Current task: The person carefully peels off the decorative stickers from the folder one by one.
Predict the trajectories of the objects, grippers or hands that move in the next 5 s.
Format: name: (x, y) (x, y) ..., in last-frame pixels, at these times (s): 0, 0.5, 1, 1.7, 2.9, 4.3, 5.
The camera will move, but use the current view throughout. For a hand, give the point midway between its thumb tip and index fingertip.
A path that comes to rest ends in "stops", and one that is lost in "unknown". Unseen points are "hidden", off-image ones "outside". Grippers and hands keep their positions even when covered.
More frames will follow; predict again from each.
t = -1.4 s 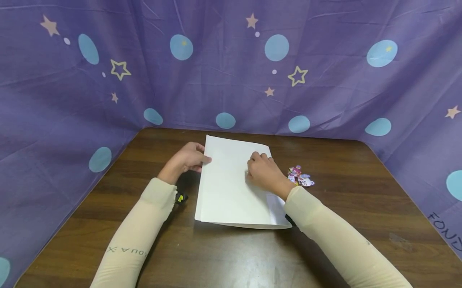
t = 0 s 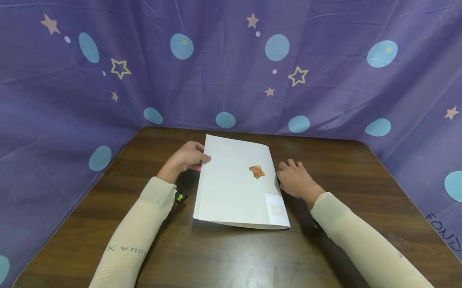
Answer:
right hand: (277, 181) (277, 179) (259, 175) (252, 177) (252, 172) (282, 167) (277, 175)

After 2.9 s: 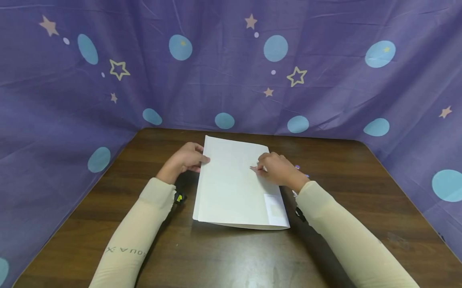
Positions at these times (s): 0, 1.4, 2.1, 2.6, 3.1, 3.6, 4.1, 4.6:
left hand: (202, 156) (202, 156) (202, 156) (202, 156) (202, 157) (201, 159) (198, 167) unknown
right hand: (251, 172) (282, 167) (277, 175) (274, 176) (264, 169) (256, 176) (254, 179) unknown

